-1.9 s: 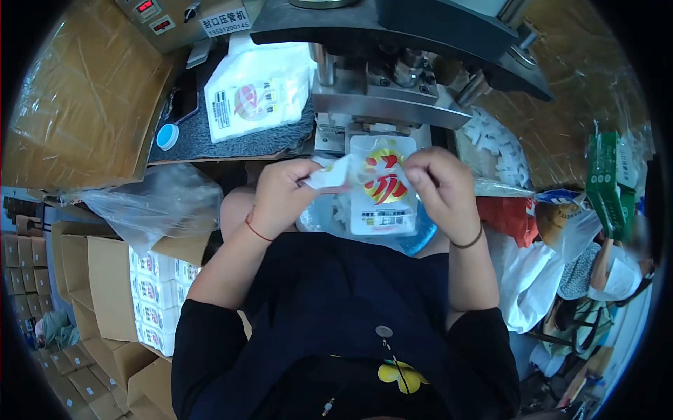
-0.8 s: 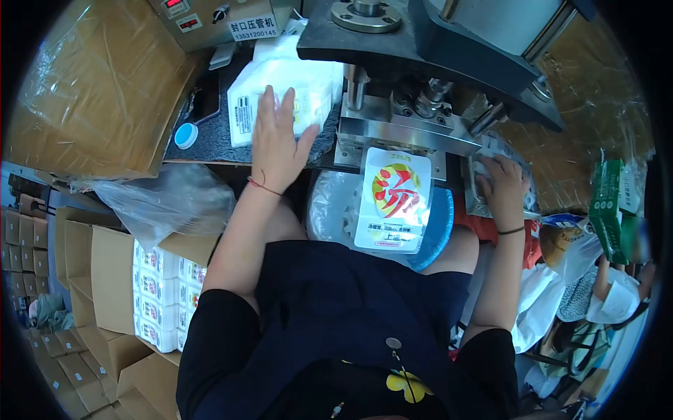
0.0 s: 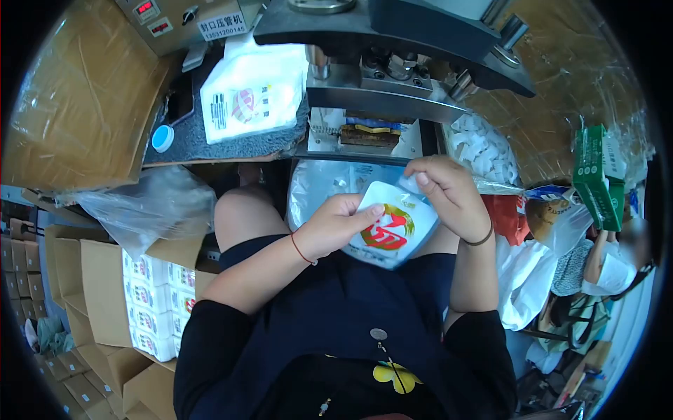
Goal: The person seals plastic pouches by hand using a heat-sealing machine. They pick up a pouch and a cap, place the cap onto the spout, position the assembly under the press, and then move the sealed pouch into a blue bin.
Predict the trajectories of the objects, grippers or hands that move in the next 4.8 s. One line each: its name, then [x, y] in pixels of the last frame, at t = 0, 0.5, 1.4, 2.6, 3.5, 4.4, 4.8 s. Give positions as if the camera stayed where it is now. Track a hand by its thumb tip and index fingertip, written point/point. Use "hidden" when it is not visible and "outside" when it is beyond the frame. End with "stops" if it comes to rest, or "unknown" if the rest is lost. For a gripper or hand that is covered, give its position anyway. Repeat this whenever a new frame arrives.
white printed pouch: [388, 225] [368, 184] hidden hidden hidden hidden hidden
white printed pouch: [252, 101] [252, 101] [376, 204] [369, 181] hidden hidden hidden
white printed pouch: hidden hidden [255, 101] [299, 158] [365, 183] hidden hidden
white printed pouch: hidden hidden hidden [251, 99] [251, 99] [363, 201] [395, 236]
white plastic spout cap: hidden hidden hidden hidden hidden [397, 161] [419, 193]
left hand: [382, 209]/[388, 213] [363, 168]/[363, 161] [368, 210]/[368, 210] [289, 162]/[297, 162] [367, 177]/[373, 166] [351, 202]/[349, 201] [390, 234]/[396, 233]
right hand: [415, 177]/[408, 171] [447, 166]/[455, 166] [409, 165]/[408, 162] [434, 169]/[435, 160] [461, 161]/[462, 155] [392, 174]/[402, 160] [420, 187]/[416, 183]

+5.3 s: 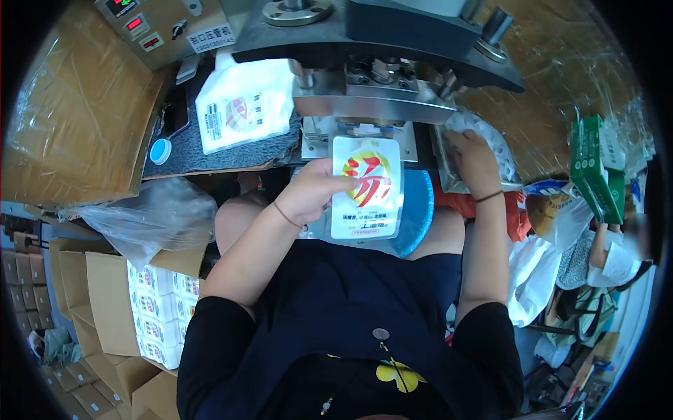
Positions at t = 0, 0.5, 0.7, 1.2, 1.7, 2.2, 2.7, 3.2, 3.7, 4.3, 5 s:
white printed pouch: [244, 109] [255, 126] [285, 162] [384, 236] [364, 187] [364, 187] hidden hidden hidden hidden hidden
white printed pouch: hidden hidden [244, 111] [244, 111] [244, 111] [305, 180] [384, 234] [361, 188] [361, 188] [361, 188] hidden
white printed pouch: hidden hidden hidden hidden hidden [242, 111] [242, 111] [242, 111] [308, 182] [384, 232] [363, 187]
white plastic spout cap: hidden hidden [408, 177] [407, 205] hidden hidden hidden hidden hidden hidden hidden
white plastic spout cap: hidden hidden hidden hidden hidden [400, 168] [406, 185] hidden hidden hidden hidden
left hand: [359, 183]/[367, 172] [281, 166]/[280, 135] [276, 171]/[282, 166] [380, 227]/[385, 233] [332, 152]/[321, 146] [302, 184]/[306, 185] [380, 241]/[388, 234] [302, 132]/[286, 118] [303, 190]/[304, 187] [375, 228]/[375, 232] [358, 181]/[365, 171]
right hand: [457, 152]/[453, 134] [478, 147]/[477, 135] [416, 177]/[413, 169] [405, 189]/[399, 183] [458, 156]/[453, 140] [408, 177]/[405, 162] [417, 174]/[410, 162] [463, 153]/[463, 139] [403, 172]/[408, 155] [403, 175]/[411, 173] [414, 216]/[418, 210]

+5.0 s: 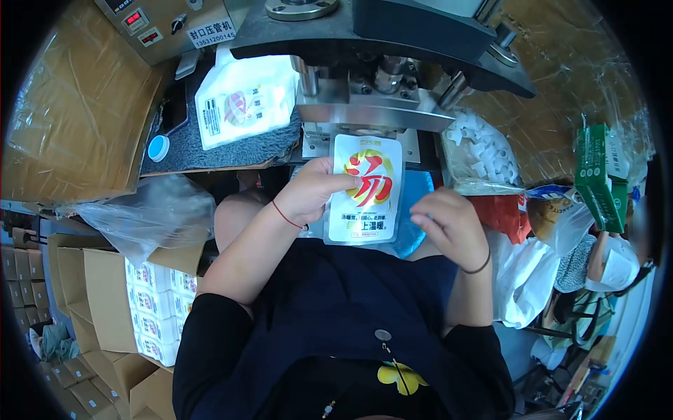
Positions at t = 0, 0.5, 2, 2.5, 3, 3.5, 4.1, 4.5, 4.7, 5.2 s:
white printed pouch: [244, 106] [244, 106] [265, 158] [370, 219] [373, 216] [369, 188] hidden hidden hidden hidden
white printed pouch: hidden hidden [244, 106] [244, 106] [244, 106] [240, 107] [365, 207] [378, 217] [368, 185] [367, 187]
white printed pouch: hidden hidden hidden hidden hidden hidden [250, 119] [250, 119] [250, 119] [256, 153]
white plastic spout cap: hidden hidden [477, 162] [411, 178] [386, 157] hidden hidden hidden hidden hidden
left hand: [360, 183]/[367, 172] [363, 183]/[371, 174] [262, 180]/[279, 158] [357, 223]/[357, 223] [368, 220]/[378, 207] [267, 133]/[251, 100] [355, 205]/[356, 205] [370, 221]/[379, 210] [361, 183]/[367, 169] [268, 159]/[268, 147]
right hand: [417, 220]/[421, 213] [470, 234]/[449, 235] [475, 167]/[483, 157] [412, 180]/[410, 178] [463, 147]/[461, 132] [472, 144]/[473, 133] [399, 172]/[400, 166] [466, 150]/[471, 135] [460, 153]/[464, 137] [464, 159]/[474, 153]

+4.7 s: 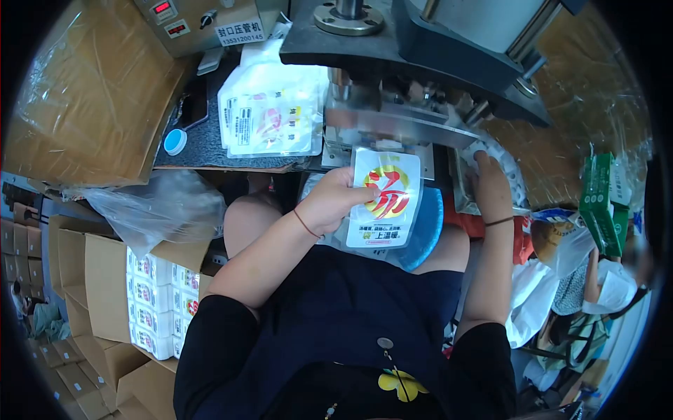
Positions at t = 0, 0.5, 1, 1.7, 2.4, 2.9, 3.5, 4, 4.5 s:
white printed pouch: [273, 123] [277, 157] [388, 236] [385, 202] hidden hidden hidden hidden hidden
white printed pouch: hidden [268, 107] [268, 107] [268, 107] [373, 208] [388, 213] [382, 202] hidden hidden
white printed pouch: hidden hidden hidden hidden [271, 113] [271, 113] [283, 157] [392, 235] [408, 257]
white plastic spout cap: hidden [488, 181] [415, 197] hidden hidden hidden hidden hidden hidden
white plastic spout cap: hidden hidden hidden hidden [410, 180] [400, 159] hidden hidden hidden
white plastic spout cap: hidden hidden hidden hidden hidden hidden [497, 170] [418, 182] [432, 210]
left hand: [379, 195]/[385, 183] [289, 164]/[290, 152] [388, 228]/[387, 233] [350, 154]/[337, 142] [365, 212]/[367, 207] [383, 217]/[392, 206] [295, 165]/[299, 147] [387, 227]/[384, 232] [403, 248]/[410, 248]
right hand: [472, 173]/[477, 158] [477, 180]/[486, 174] [424, 194]/[419, 186] [475, 173]/[479, 163] [413, 189]/[419, 176] [491, 182]/[499, 172] [490, 173]/[495, 167] [423, 186]/[425, 174] [439, 192]/[435, 192]

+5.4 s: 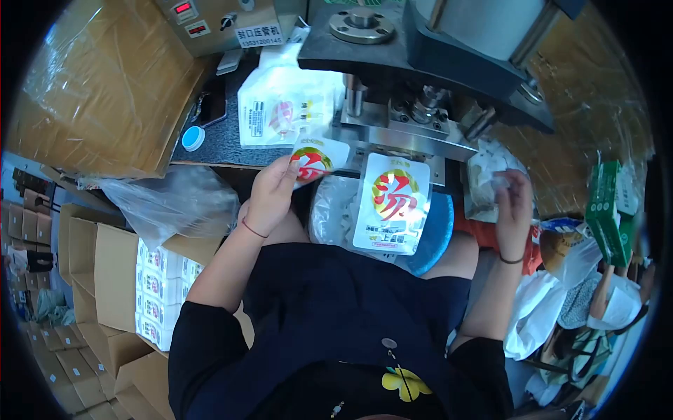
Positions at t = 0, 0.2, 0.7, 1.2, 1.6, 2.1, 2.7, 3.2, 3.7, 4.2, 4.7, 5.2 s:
white printed pouch: [318, 160] [357, 202] [404, 243] [393, 206] [393, 206] hidden hidden hidden hidden hidden hidden hidden
white printed pouch: [287, 111] [287, 111] [287, 111] [284, 109] [336, 187] [410, 251] [392, 203] [392, 203] [392, 203] hidden hidden hidden
white printed pouch: hidden hidden hidden hidden [286, 110] [286, 110] [284, 107] [367, 204] [399, 236] [402, 235] [392, 202] hidden
white printed pouch: hidden hidden hidden hidden hidden hidden hidden [292, 121] [292, 121] [292, 121] [288, 123] [383, 213]
white plastic spout cap: [500, 184] [452, 195] [430, 193] hidden hidden hidden hidden hidden hidden hidden hidden hidden
white plastic spout cap: hidden hidden hidden hidden hidden hidden hidden [428, 205] [447, 193] [420, 184] hidden hidden
left hand: [309, 171]/[314, 159] [358, 207]/[352, 205] [401, 248]/[410, 243] [316, 129]/[294, 97] [331, 192]/[331, 192] [403, 256]/[412, 253] [305, 124]/[295, 93] [354, 204]/[350, 202] [392, 224]/[388, 230] [395, 235]/[405, 225] [315, 153]/[310, 119] [372, 220]/[368, 218]
right hand: [502, 188]/[505, 173] [449, 199]/[450, 185] [469, 183]/[470, 163] [487, 188]/[492, 175] [434, 204]/[437, 194] [452, 204]/[446, 190] [495, 184]/[492, 172] [435, 200]/[435, 194] [446, 195]/[452, 188] [489, 183]/[491, 171] [497, 184]/[505, 170] [427, 194]/[437, 184]

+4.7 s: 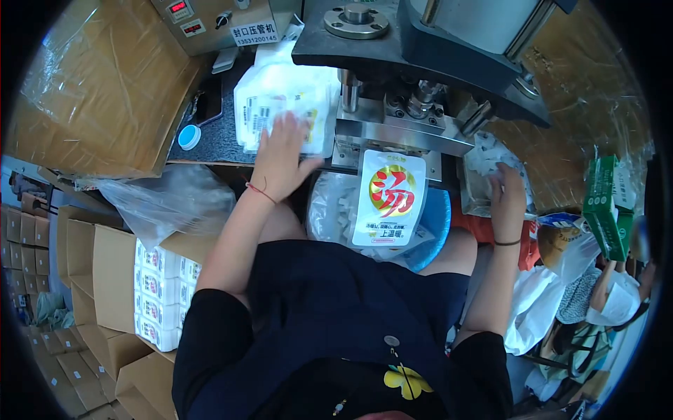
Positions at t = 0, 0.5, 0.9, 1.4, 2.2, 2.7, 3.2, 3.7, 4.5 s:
white printed pouch: [284, 120] [380, 208] [406, 238] [390, 200] hidden hidden hidden hidden hidden
white printed pouch: hidden [282, 108] [282, 108] [282, 108] [383, 206] [409, 244] [391, 203] [390, 202] hidden
white printed pouch: hidden hidden hidden hidden [287, 114] [287, 114] [287, 114] [309, 153] [393, 204]
white plastic spout cap: hidden hidden hidden [491, 197] [435, 195] [437, 209] hidden hidden hidden
white plastic spout cap: hidden hidden hidden hidden hidden hidden hidden [492, 183] [402, 149]
left hand: [311, 150]/[305, 116] [369, 216]/[365, 214] [402, 247]/[410, 242] [315, 125]/[297, 98] [371, 214]/[371, 216] [401, 246]/[407, 245] [388, 193]/[395, 186] [299, 163]/[304, 152] [387, 208]/[395, 198]
right hand: [494, 179]/[502, 165] [423, 189]/[433, 179] [459, 183]/[464, 170] [489, 203]/[487, 192] [443, 196]/[443, 194] [438, 203]/[443, 196] [480, 180]/[485, 167] [486, 182]/[489, 173] [481, 182]/[478, 166]

